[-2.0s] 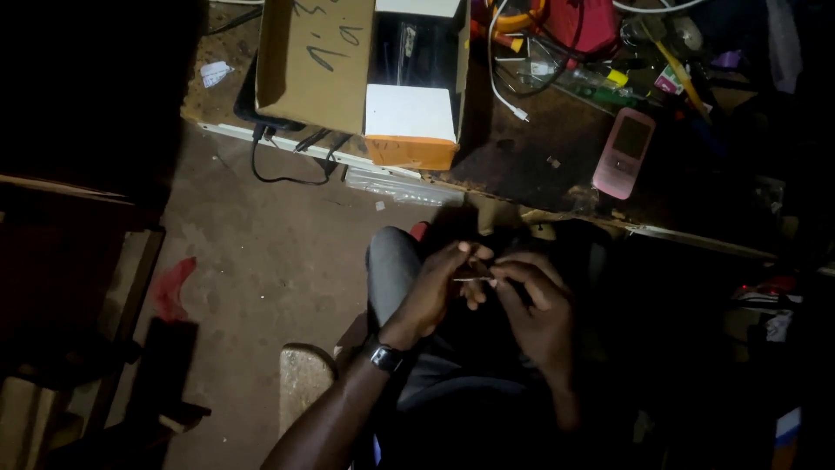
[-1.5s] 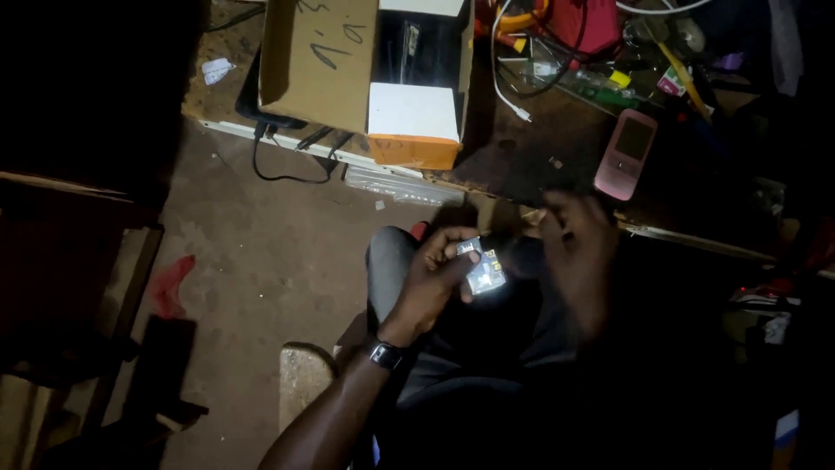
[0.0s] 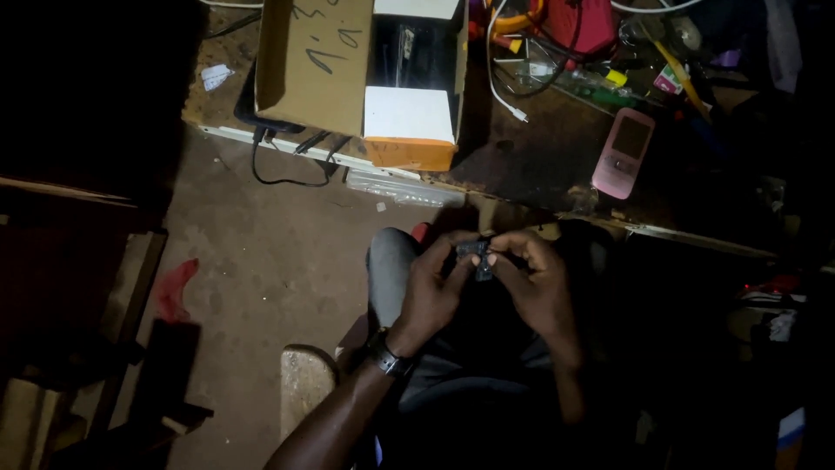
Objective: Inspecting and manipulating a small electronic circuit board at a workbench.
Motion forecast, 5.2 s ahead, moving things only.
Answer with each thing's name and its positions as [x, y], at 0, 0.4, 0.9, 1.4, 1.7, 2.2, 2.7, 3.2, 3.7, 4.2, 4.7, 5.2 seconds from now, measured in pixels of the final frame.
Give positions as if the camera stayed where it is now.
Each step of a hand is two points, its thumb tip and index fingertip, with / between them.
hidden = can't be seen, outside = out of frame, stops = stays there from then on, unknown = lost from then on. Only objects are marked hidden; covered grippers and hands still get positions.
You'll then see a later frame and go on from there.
left hand: [477, 258]/[479, 233] [479, 259]/[483, 235] [484, 260]/[484, 241] [483, 259]/[486, 246] [480, 258]/[484, 250] [480, 262]/[483, 251] [483, 264]/[487, 260] [483, 268]/[485, 265] [481, 264]/[485, 256] [471, 257]/[473, 243] [468, 255]/[475, 247] [473, 256]/[475, 251]

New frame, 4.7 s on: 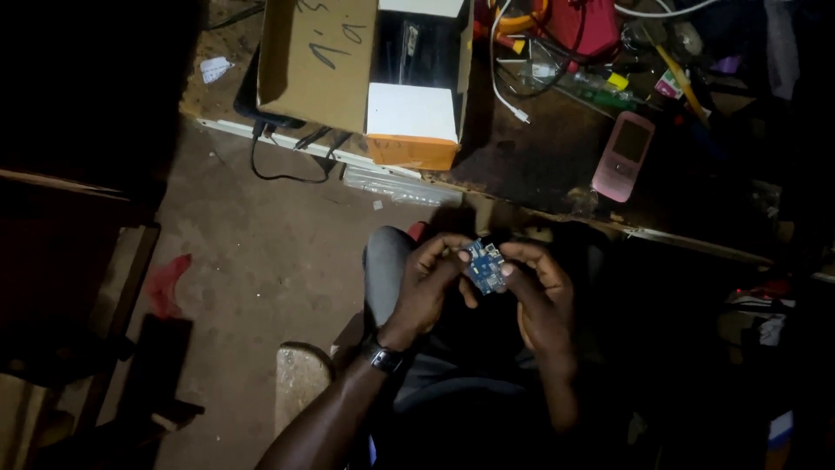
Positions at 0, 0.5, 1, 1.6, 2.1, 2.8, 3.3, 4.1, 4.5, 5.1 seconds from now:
small blue circuit board: [483, 266] [478, 265] [470, 261] [474, 260] [484, 253] [460, 254] [462, 259] stops
left hand: [468, 253]/[475, 245] [473, 254]/[475, 249] [461, 247]/[465, 244] [458, 249]/[454, 230] [492, 278]/[470, 220] [434, 251]/[465, 221] [432, 251]/[474, 233] [437, 258]/[460, 237] stops
right hand: [502, 266]/[506, 243] [495, 270]/[498, 248] [499, 271]/[497, 250] [501, 270]/[500, 257] [506, 267]/[506, 254] [502, 282]/[497, 265] [500, 284]/[495, 268] [496, 284]/[495, 262] [491, 280]/[490, 256] [495, 275]/[489, 251]

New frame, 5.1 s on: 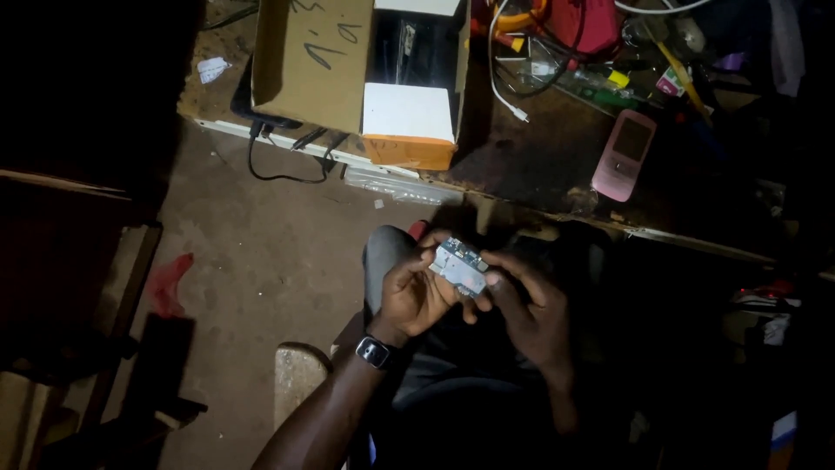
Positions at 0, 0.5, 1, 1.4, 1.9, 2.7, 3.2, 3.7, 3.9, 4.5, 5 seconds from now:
small blue circuit board: [461, 266] [465, 267] [467, 269] [471, 267] [468, 258] [475, 267] stops
left hand: [432, 262]/[456, 243] [435, 260]/[462, 239] [438, 261]/[465, 241] [440, 261]/[468, 243] [429, 247]/[463, 218] [453, 258]/[471, 282] [454, 259]/[470, 282] [456, 260]/[472, 283] [458, 260]/[473, 285] [437, 248]/[467, 289] [440, 253]/[470, 298]
right hand: [492, 276]/[486, 252] [498, 277]/[491, 254] [502, 276]/[494, 253] [504, 277]/[495, 255] [478, 291]/[495, 249] [504, 272]/[498, 264] [503, 272]/[496, 264] [510, 270]/[497, 263] [510, 271]/[496, 264] [509, 275]/[496, 272] [514, 272]/[503, 269]

